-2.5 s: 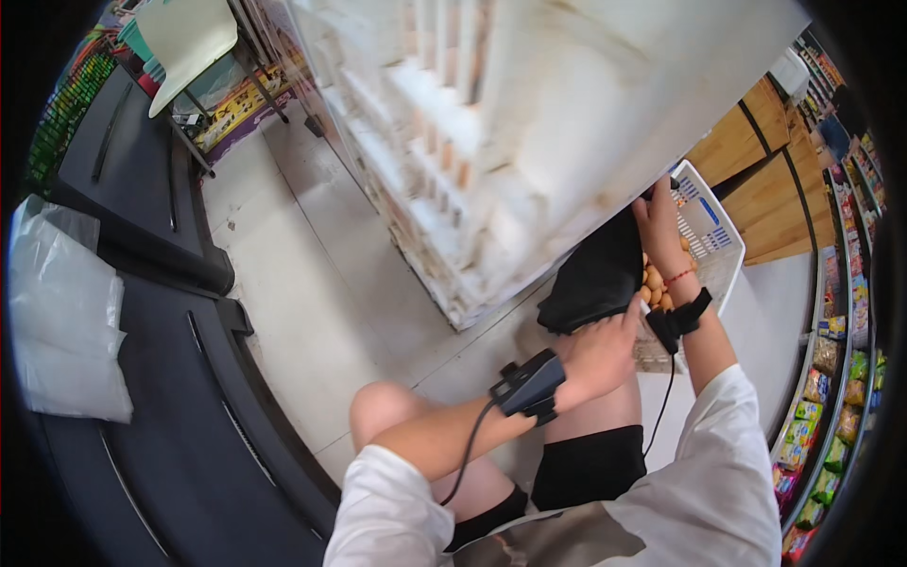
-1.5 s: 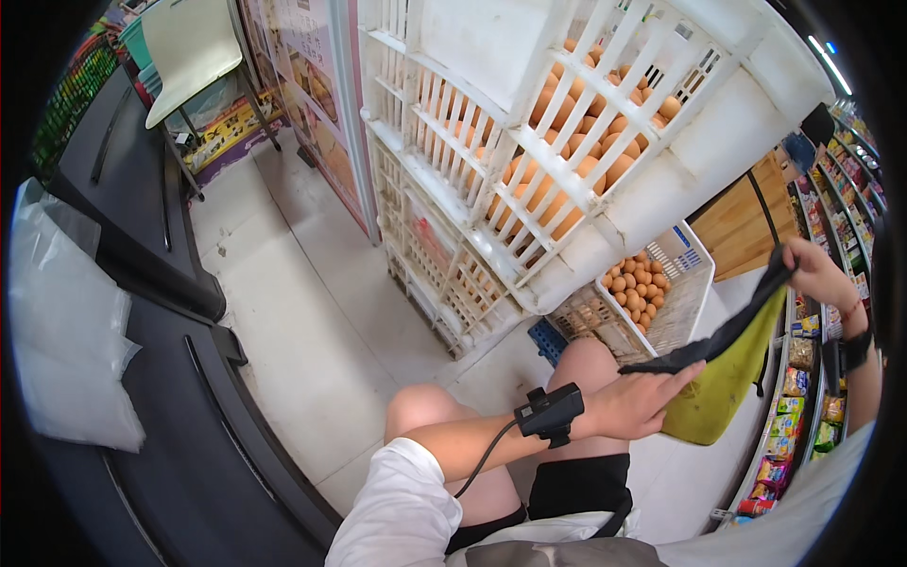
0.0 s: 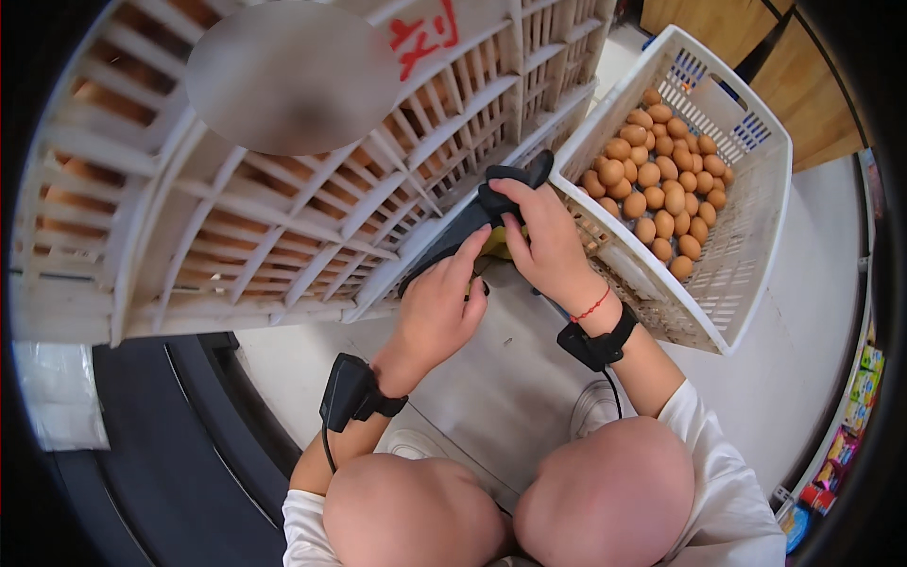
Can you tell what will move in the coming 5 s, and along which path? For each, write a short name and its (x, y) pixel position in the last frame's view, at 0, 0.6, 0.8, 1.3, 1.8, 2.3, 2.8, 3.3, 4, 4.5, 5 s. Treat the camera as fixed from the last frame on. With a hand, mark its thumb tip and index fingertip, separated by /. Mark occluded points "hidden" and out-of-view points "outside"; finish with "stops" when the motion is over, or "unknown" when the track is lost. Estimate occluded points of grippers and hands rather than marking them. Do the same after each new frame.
dark gray and yellow cleaning cloth: (479, 215) (455, 232) (447, 239) (457, 234) (454, 233) (451, 233) (462, 227) (455, 230) (457, 231) (460, 232) (452, 231)
left hand: (479, 288)/(481, 232) (453, 308)/(443, 255) (450, 312)/(442, 256) (446, 299)/(436, 241) (438, 296)/(427, 228) (441, 299)/(428, 229) (441, 300)/(425, 232) (438, 298)/(423, 230) (432, 303)/(428, 236) (427, 305)/(426, 238) (433, 306)/(433, 242)
right hand: (512, 217)/(502, 186) (484, 232)/(465, 210) (474, 241)/(455, 217) (499, 224)/(479, 203) (500, 224)/(481, 207) (487, 237)/(466, 220) (511, 211)/(495, 191) (499, 236)/(479, 216) (489, 243)/(474, 216) (501, 227)/(479, 205) (477, 256)/(458, 233)

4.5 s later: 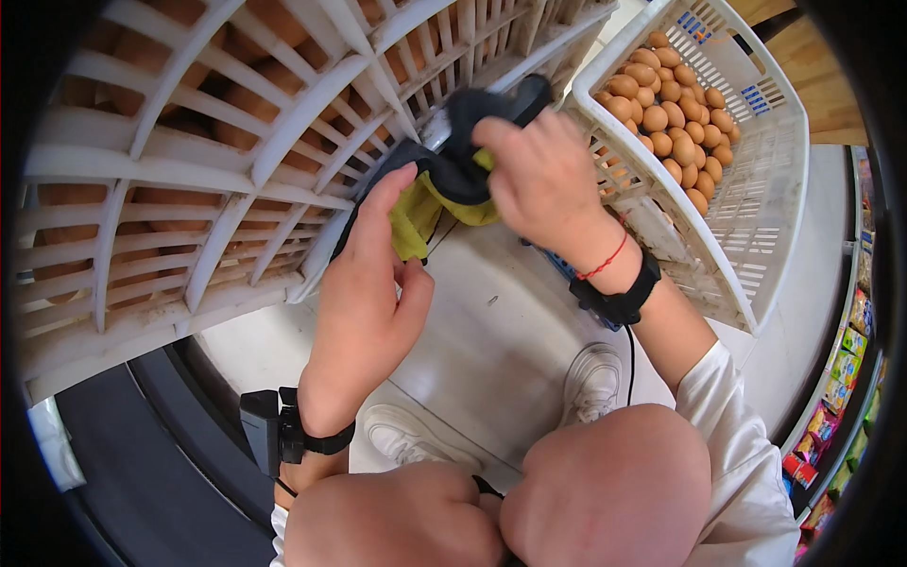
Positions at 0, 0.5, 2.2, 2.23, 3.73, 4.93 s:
dark gray and yellow cleaning cloth: (448, 170) (436, 169) (432, 171) (443, 172) (460, 174) (492, 256)
right hand: (500, 164)/(474, 133) (469, 201)/(445, 170) (468, 206)/(449, 186) (479, 191)/(463, 170) (509, 160)/(502, 138) (593, 285)/(548, 221)

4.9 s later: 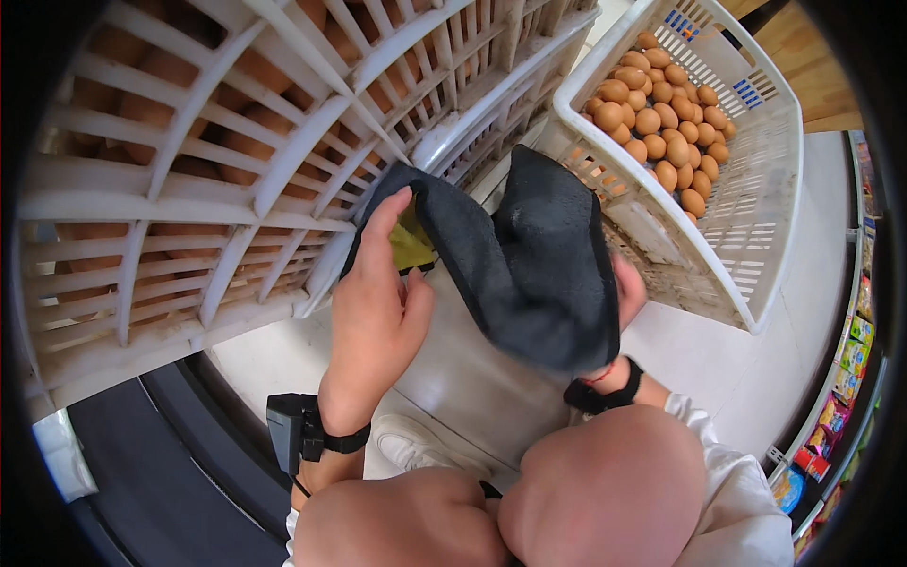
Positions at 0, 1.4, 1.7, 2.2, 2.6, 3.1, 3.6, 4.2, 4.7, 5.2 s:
dark gray and yellow cleaning cloth: (510, 262) (538, 205) (508, 197) (502, 181) (481, 205) (500, 181) (498, 193) (496, 188) (491, 189) (487, 202)
right hand: (605, 289)/(564, 229) (558, 222)/(545, 187) (490, 205)/(474, 160) (488, 204)/(478, 156) (479, 214)/(470, 165) (487, 196)/(479, 145) (490, 204)/(478, 159) (477, 201)/(468, 154) (482, 199)/(474, 159) (478, 205)/(471, 168)

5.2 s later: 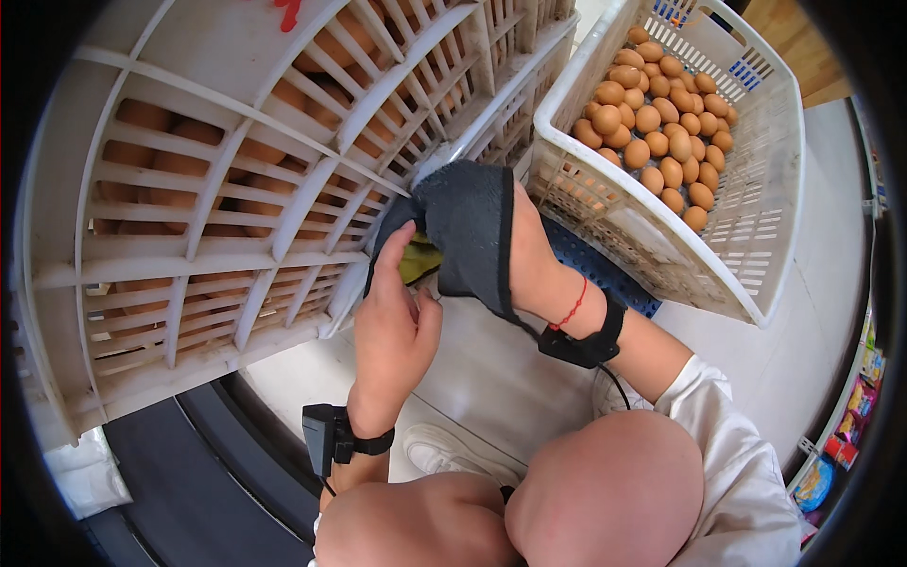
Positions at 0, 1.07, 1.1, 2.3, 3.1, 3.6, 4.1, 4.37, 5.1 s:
dark gray and yellow cleaning cloth: (456, 227) (439, 223) (440, 220) (487, 178) (423, 220) (444, 211) (417, 227) stops
right hand: (448, 232)/(435, 198) (449, 187)/(436, 192) (452, 190)/(442, 195) (503, 153)/(485, 159) (440, 182)/(449, 189) (452, 176)/(455, 186) (433, 193)/(436, 201) stops

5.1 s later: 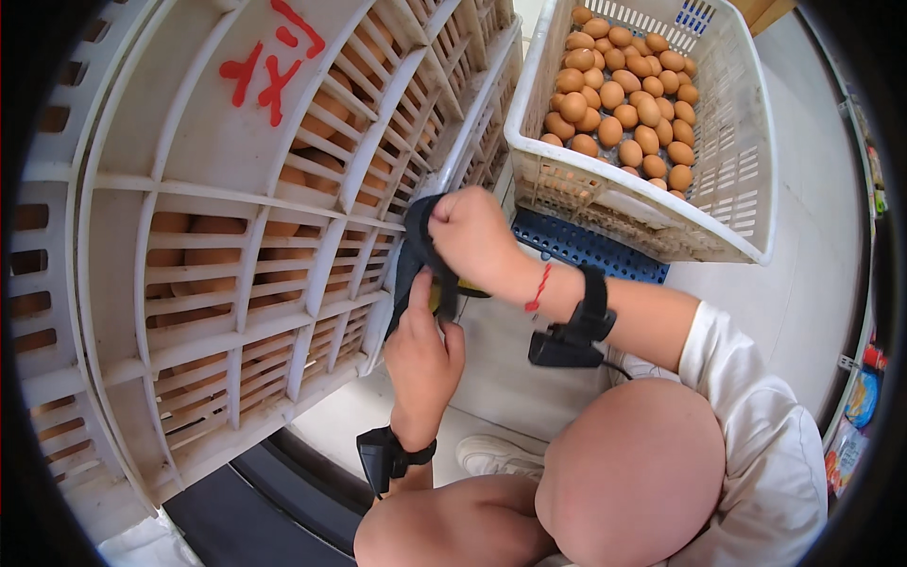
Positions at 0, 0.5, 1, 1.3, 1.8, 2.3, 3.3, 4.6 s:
dark gray and yellow cleaning cloth: (422, 255) (434, 245) (429, 250) (428, 253) (425, 250) (444, 245) (428, 241) (449, 220)
right hand: (431, 217)/(437, 224) (434, 201)/(439, 211) (434, 208)/(439, 218) (439, 211)/(443, 219) (436, 213)/(442, 220) (444, 201)/(449, 205) (456, 238)/(461, 233) (471, 169)/(482, 169)

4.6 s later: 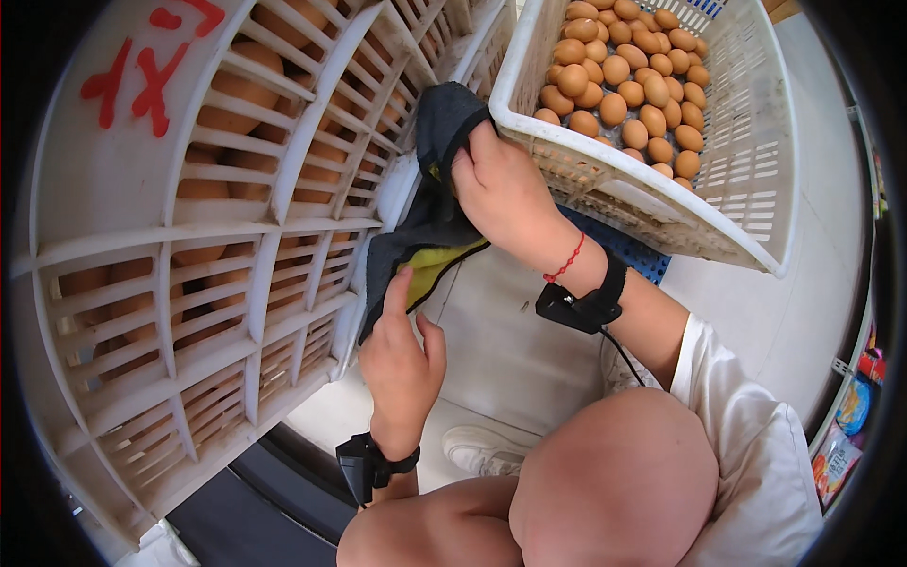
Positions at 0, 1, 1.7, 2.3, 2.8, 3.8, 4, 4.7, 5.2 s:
dark gray and yellow cleaning cloth: (431, 210) (450, 206) (444, 217) (445, 214) (453, 208) (432, 222) (430, 220) (452, 211) (440, 224)
left hand: (420, 317)/(402, 269) (434, 331)/(412, 274) stops
right hand: (456, 152)/(469, 152) (499, 158)/(490, 140) (463, 193)/(477, 174) (475, 213)/(484, 184) (450, 203)/(494, 171) (441, 230)/(480, 186) (435, 232)/(475, 187) (456, 205)/(485, 163) (452, 221)/(472, 178)

